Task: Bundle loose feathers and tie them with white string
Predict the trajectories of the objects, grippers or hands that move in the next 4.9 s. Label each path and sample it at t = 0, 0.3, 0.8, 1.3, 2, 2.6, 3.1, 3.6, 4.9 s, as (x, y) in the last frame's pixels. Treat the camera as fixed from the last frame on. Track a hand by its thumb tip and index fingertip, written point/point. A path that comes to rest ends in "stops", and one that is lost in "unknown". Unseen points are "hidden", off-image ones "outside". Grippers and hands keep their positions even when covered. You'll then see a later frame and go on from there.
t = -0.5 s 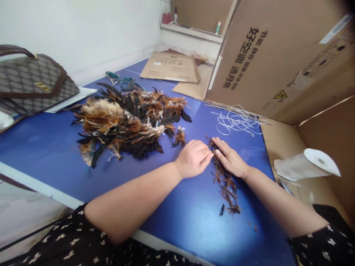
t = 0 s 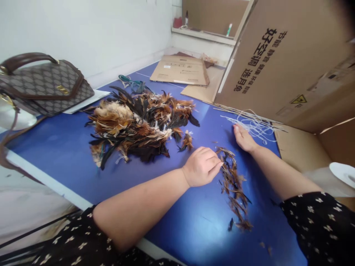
tangle of white string: (255, 127) (255, 127) (251, 125) (252, 126) (245, 127) (250, 126) (253, 125) stops
left hand: (222, 164)/(220, 166) (219, 158)/(220, 159) (184, 126)/(185, 129) (173, 123)/(182, 125) (160, 122)/(169, 119) (165, 120)/(177, 121) (172, 121)/(183, 124) (179, 122)/(190, 128) (204, 138)/(208, 143)
right hand: (230, 130)/(229, 124) (218, 121)/(221, 113) (211, 154)/(198, 143) (224, 133)/(217, 125) (186, 146)/(176, 138) unknown

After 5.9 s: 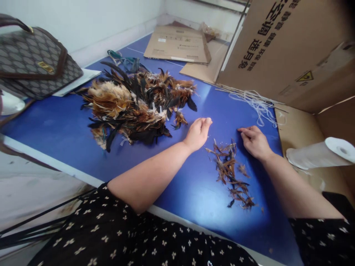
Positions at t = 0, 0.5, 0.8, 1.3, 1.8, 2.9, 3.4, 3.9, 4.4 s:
left hand: (210, 118)/(212, 126) (210, 118)/(212, 126) (211, 119)/(212, 127) (212, 119)/(212, 129) (211, 118)/(212, 128) (199, 109)/(208, 120) (176, 98)/(193, 109) (157, 93)/(177, 100) (171, 93)/(186, 106)
right hand: (241, 133)/(236, 132) (242, 132)/(237, 131) (241, 132)/(236, 131) (242, 132)/(237, 131) (247, 137)/(240, 130) (226, 128)/(223, 116) (222, 156)/(210, 137) (182, 157)/(188, 132) (212, 145)/(214, 125)

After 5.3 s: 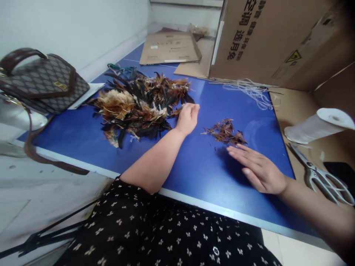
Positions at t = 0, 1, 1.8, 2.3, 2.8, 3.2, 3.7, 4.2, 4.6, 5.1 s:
small bunch of brown feathers: hidden hidden hidden hidden (231, 126) (234, 138) (236, 137) (233, 137) (230, 136) (227, 136)
left hand: (198, 105)/(199, 111) (204, 111)/(206, 112) (213, 115)/(212, 118) (216, 130)/(217, 131) (232, 128)/(227, 129) (237, 140)/(232, 142) (240, 137)/(237, 135) (213, 125)/(213, 128) (204, 140)/(206, 144) (229, 137)/(223, 136)
right hand: (242, 170)/(233, 153) (264, 175)/(265, 155) (240, 133)/(238, 134) (242, 132)/(242, 136) (244, 134)/(240, 140) (240, 141)/(236, 140) (237, 140)/(234, 143) (231, 141)/(230, 135) (231, 141)/(231, 133) (234, 139)/(231, 135)

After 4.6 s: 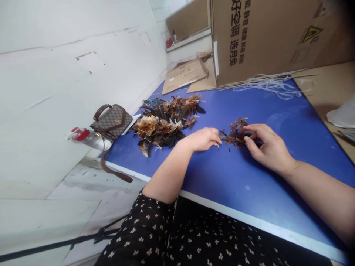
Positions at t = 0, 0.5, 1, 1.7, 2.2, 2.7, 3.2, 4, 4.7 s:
small bunch of brown feathers: (240, 133) (237, 133) (239, 137) (240, 137) (240, 136) (239, 138) (222, 129) (223, 129) (227, 125)
left hand: (217, 143)/(221, 147) (238, 134)/(234, 135) (243, 136)/(239, 138) (245, 136)/(239, 139) (244, 137)/(242, 137) (247, 137)/(240, 141) (229, 128)/(228, 133) (231, 127)/(232, 130) (228, 120)/(228, 123)
right hand: (246, 138)/(242, 130) (245, 135)/(242, 132) (244, 137)/(240, 134) (245, 136)/(242, 132) (245, 137)/(239, 134) (243, 138)/(239, 138) (245, 136)/(239, 132) (243, 140)/(239, 138) (250, 131)/(249, 135)

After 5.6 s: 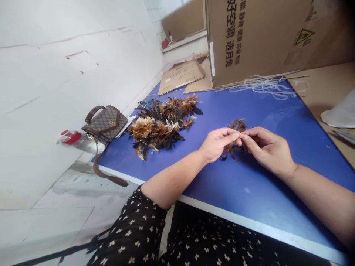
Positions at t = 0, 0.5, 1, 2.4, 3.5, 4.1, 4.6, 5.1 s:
small bunch of brown feathers: (231, 146) (231, 147) (229, 148) (222, 135) (233, 138) (236, 143) (233, 145) (223, 134)
left hand: (242, 134)/(240, 136) (244, 136)/(239, 141) (242, 134)/(237, 137) (225, 123)/(225, 127) (238, 130)/(236, 134) (244, 136)/(239, 140) (244, 133)/(238, 139) (222, 122)/(223, 126)
right hand: (241, 137)/(240, 135) (242, 137)/(241, 139) (242, 139)/(236, 134) (234, 147)/(235, 149) (238, 142)/(238, 137) (243, 138)/(240, 139) (244, 140)/(234, 131) (253, 133)/(248, 133)

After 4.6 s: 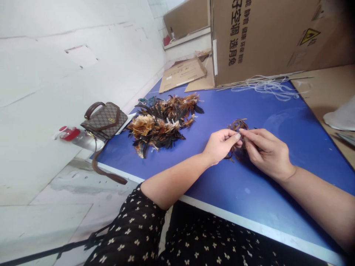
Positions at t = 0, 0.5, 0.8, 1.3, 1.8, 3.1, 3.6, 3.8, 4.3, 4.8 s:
small bunch of brown feathers: (234, 145) (224, 134) (226, 134) (229, 137) (229, 138) (233, 145) (233, 149) stops
left hand: (246, 133)/(240, 139) (224, 121)/(224, 126) (226, 122)/(226, 126) (231, 125)/(231, 129) (231, 127)/(231, 132) (236, 128)/(236, 136) (241, 131)/(238, 138) (240, 132)/(237, 137) (246, 136)/(242, 142) (245, 135)/(238, 143)
right hand: (246, 140)/(236, 131) (255, 133)/(250, 133) (252, 135)/(253, 136) (250, 134)/(252, 137) (245, 138)/(250, 140) (242, 136)/(240, 133) (241, 141)/(243, 142) (243, 139)/(245, 141) (244, 139)/(246, 141) (242, 141)/(239, 133)

